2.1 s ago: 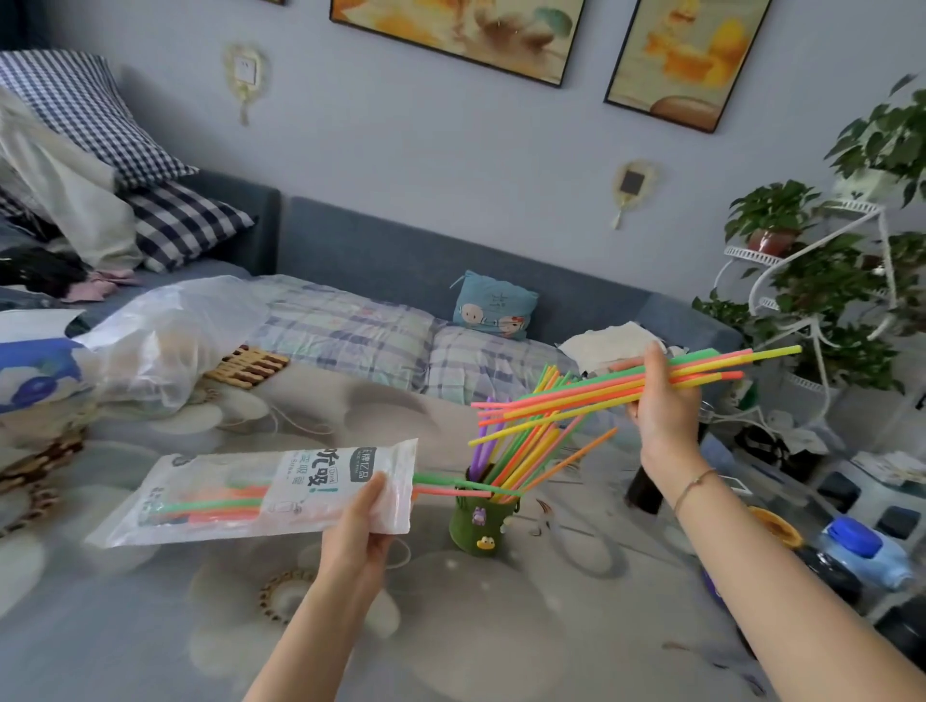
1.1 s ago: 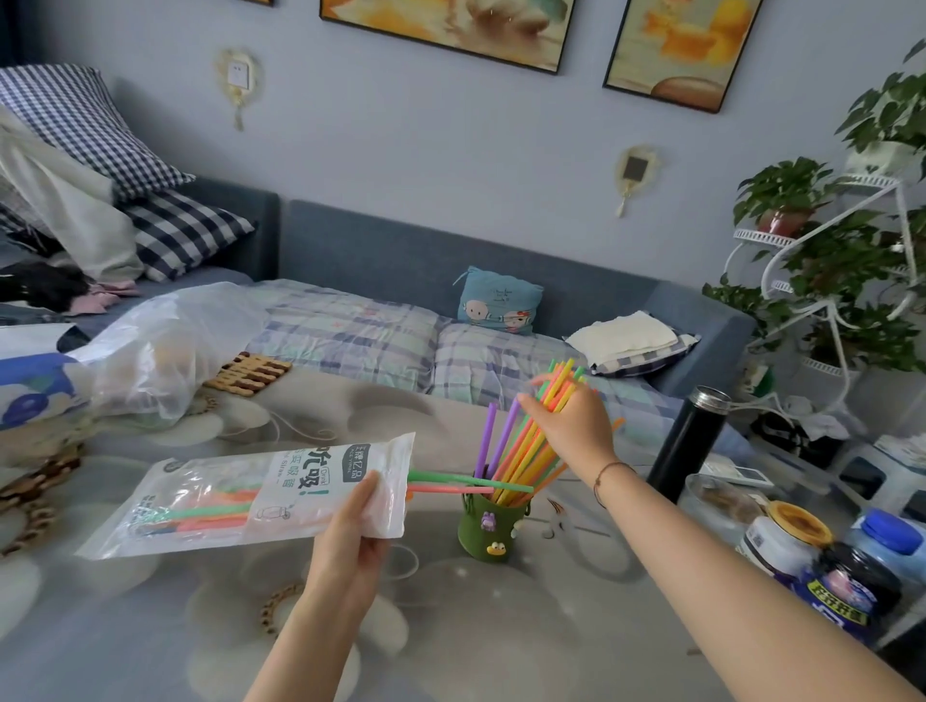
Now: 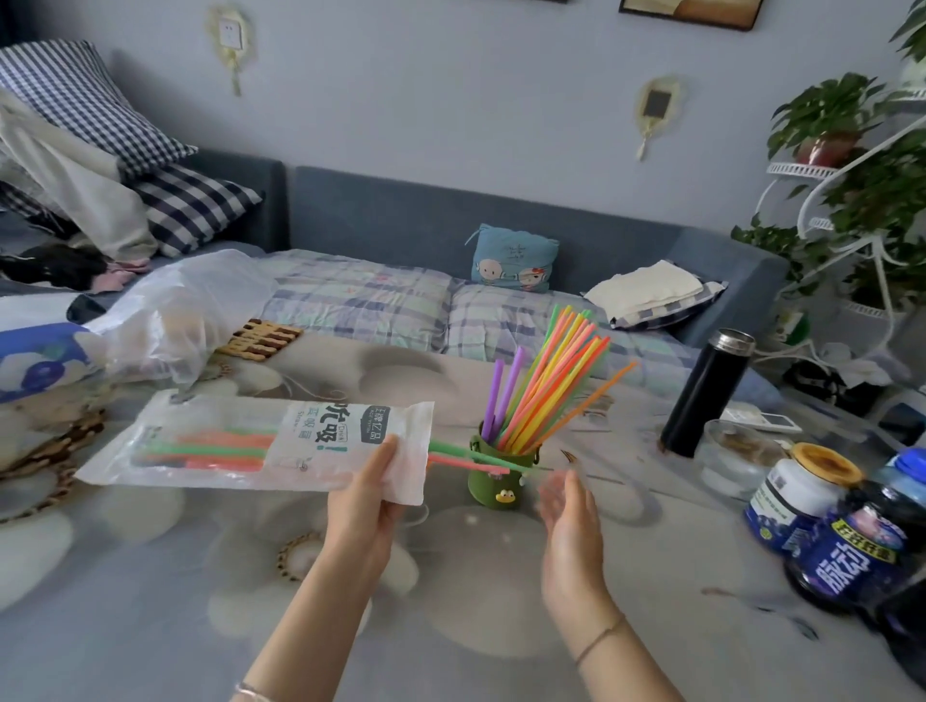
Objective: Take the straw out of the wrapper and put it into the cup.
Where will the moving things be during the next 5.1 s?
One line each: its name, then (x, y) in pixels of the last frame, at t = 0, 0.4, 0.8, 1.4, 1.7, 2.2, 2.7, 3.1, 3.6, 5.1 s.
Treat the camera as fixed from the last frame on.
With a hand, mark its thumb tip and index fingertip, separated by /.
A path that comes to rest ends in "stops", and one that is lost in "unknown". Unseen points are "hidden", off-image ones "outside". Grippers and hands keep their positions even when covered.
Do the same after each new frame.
translucent plastic straw wrapper: (268, 446) (361, 345) (337, 365) (306, 448) (343, 449) (337, 450) (310, 447) (329, 451) (297, 461) (288, 450)
bunch of green and pink straws: hidden hidden hidden (439, 464) (460, 463) (486, 458) (527, 468) (581, 468) (672, 332) (545, 364)
left hand: (394, 439)/(387, 424) (479, 474)/(465, 448) (466, 458)/(446, 438) (419, 441)/(416, 436) (447, 459)/(448, 446) (435, 456)/(438, 448) (418, 451)/(423, 443) (431, 455)/(433, 449) (404, 448)/(410, 449) (394, 433)/(395, 429)
right hand: (566, 474)/(550, 465) (515, 497)/(484, 490) (494, 485)/(475, 505) (539, 461)/(538, 470) (536, 462)/(538, 469) (569, 446)/(565, 452) (599, 444)/(592, 468) (564, 432)/(563, 458) (691, 268)/(671, 316) (532, 308)/(540, 316)

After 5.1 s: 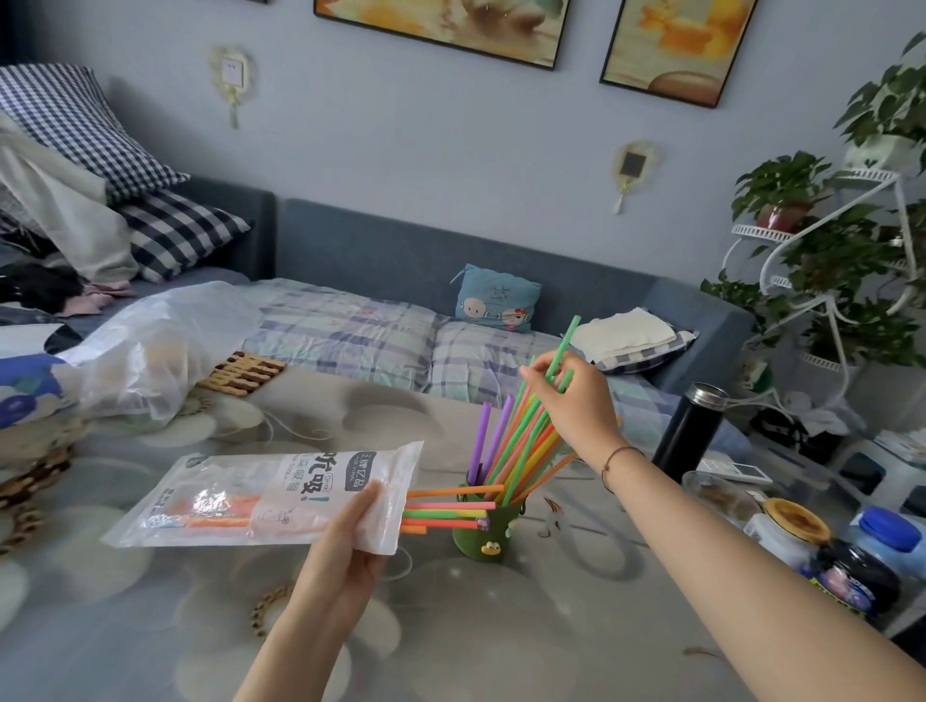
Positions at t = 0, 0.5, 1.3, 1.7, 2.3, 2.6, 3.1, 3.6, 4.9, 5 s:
translucent plastic straw wrapper: (275, 499) (276, 500) (285, 502) (272, 508) (312, 371) (296, 378) (294, 474) (276, 488) (275, 518) (269, 519)
bunch of green and pink straws: (535, 417) (539, 421) (549, 463) (549, 463) (549, 463) (549, 463) (549, 463) (549, 463) hidden hidden
bunch of orange, green, pink and yellow straws: hidden hidden hidden hidden hidden hidden (415, 527) (440, 529) (597, 447) (622, 428)
left hand: (385, 483)/(386, 478) (386, 483)/(388, 481) (398, 489)/(400, 491) (395, 491)/(397, 488) (465, 507)/(448, 484) (452, 504)/(435, 479) (413, 499)/(408, 485) (386, 488)/(388, 477) (389, 489)/(395, 496) (386, 490)/(398, 492)
right hand: (525, 362)/(532, 369) (536, 367)/(576, 306) (561, 395)/(594, 355) (589, 495)/(606, 510) (496, 544)/(467, 535) (516, 533)/(487, 525) (499, 516)/(497, 526) (523, 512)/(530, 535) (595, 401)/(565, 445) (619, 382)/(590, 425)

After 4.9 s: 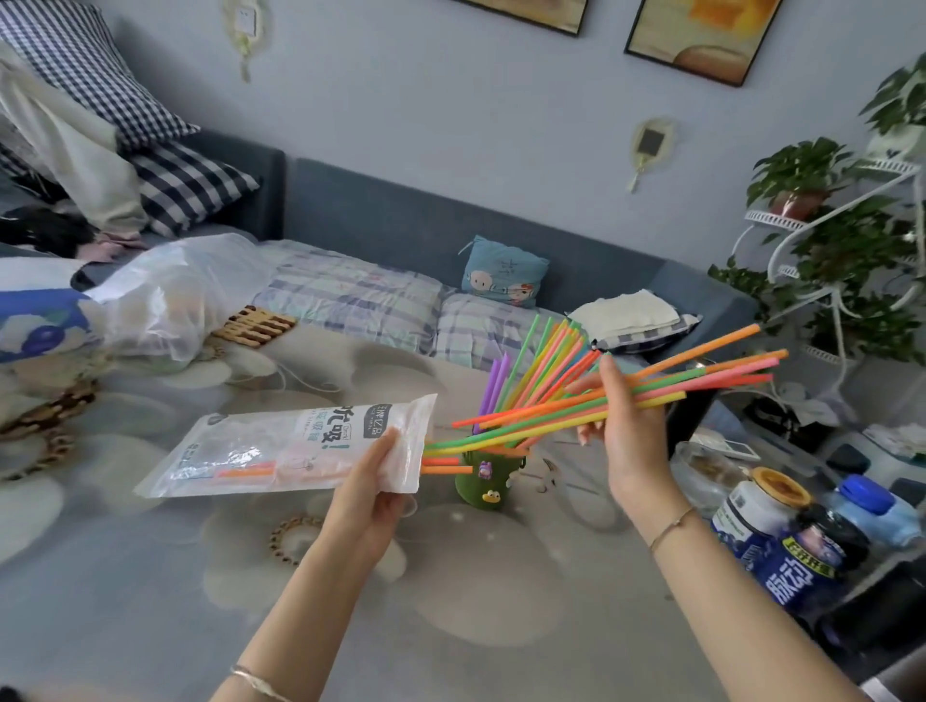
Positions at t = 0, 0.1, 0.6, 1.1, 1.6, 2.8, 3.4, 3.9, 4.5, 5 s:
translucent plastic straw wrapper: (297, 449) (291, 449) (282, 440) (276, 436) (279, 431) (286, 434) (271, 422) (386, 324) (328, 292) (245, 380)
bunch of orange, green, pink and yellow straws: (600, 401) (625, 385) (602, 334) (578, 338) (549, 372) (530, 388) (540, 384) hidden hidden hidden
bunch of orange, blue and pink straws: hidden hidden hidden hidden hidden hidden (289, 441) (418, 420) (390, 430) (400, 446)
left hand: (402, 430)/(407, 437) (399, 430)/(410, 434) (393, 426)/(395, 422) (386, 420)/(388, 410) (389, 418)/(393, 413) (394, 420)/(394, 413) (392, 422)/(379, 409) (458, 461)/(440, 447) (426, 432)/(416, 418) (377, 424)/(364, 418)
right hand: (603, 355)/(572, 393) (627, 338)/(597, 376) (595, 290)/(588, 337) (566, 297)/(586, 331) (547, 304)/(558, 340) (556, 318)/(556, 311) (512, 444)/(492, 423) (454, 503)/(438, 493) (437, 502)/(420, 510) (491, 465)/(484, 462)

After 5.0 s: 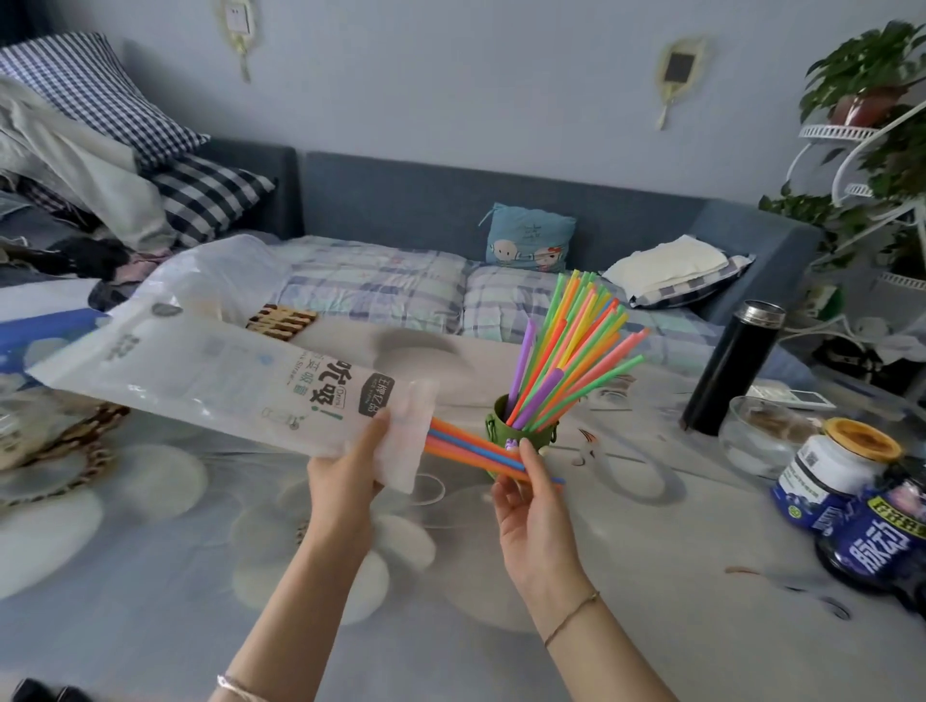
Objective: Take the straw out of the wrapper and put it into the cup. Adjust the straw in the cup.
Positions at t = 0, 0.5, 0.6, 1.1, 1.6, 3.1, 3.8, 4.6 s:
translucent plastic straw wrapper: (246, 379) (319, 451) (316, 462) (318, 479) stops
bunch of orange, blue and pink straws: (412, 431) (552, 463) (590, 462) (687, 447) (668, 392) (548, 351) (544, 358) (533, 364)
left hand: (384, 411)/(373, 406) (409, 433)/(413, 444) (401, 437)/(418, 459) (420, 485)/(480, 510) (448, 397)/(470, 406) (565, 410)/(551, 371) (561, 400)/(542, 362) (480, 442)/(440, 387)
right hand: (512, 444)/(504, 441) (575, 430)/(547, 451) (606, 430)/(581, 452) (721, 401)/(695, 437) (640, 359)/(622, 396) (521, 356)/(555, 303) (533, 316)/(598, 240) (513, 358)/(513, 321)

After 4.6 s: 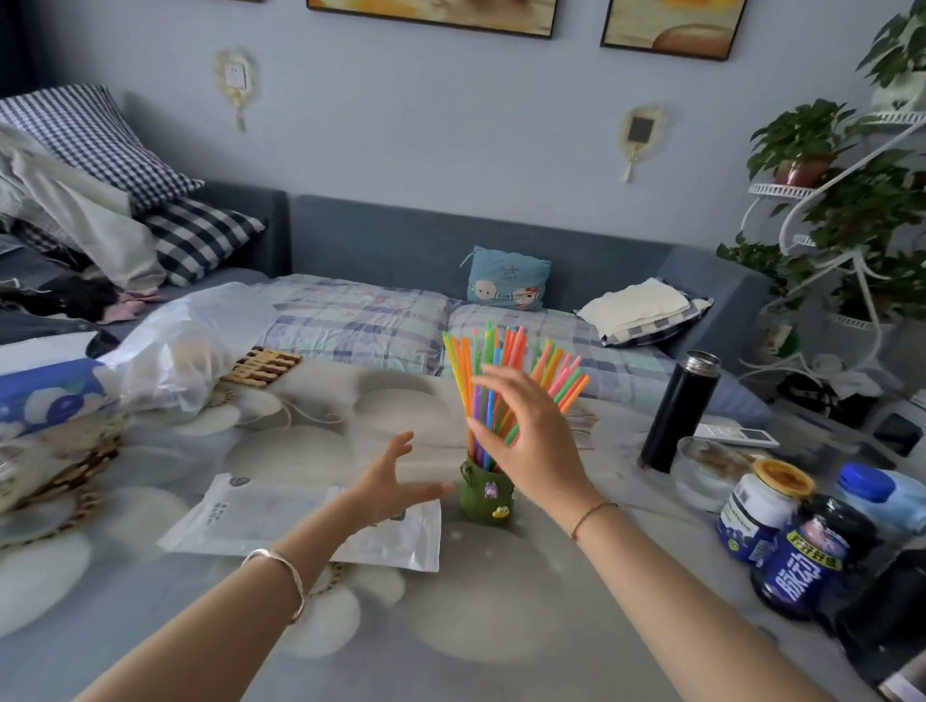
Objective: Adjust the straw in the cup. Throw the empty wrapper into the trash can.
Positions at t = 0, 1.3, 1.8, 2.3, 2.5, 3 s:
translucent plastic straw wrapper: (289, 521) (349, 462) (225, 395) outside outside outside
left hand: (446, 484)/(412, 432) (321, 460)/(324, 467) (175, 434)/(215, 429) outside outside outside
right hand: (470, 413)/(471, 379) (432, 375)/(460, 348) (314, 427)/(310, 454) (32, 637)/(50, 587) outside outside

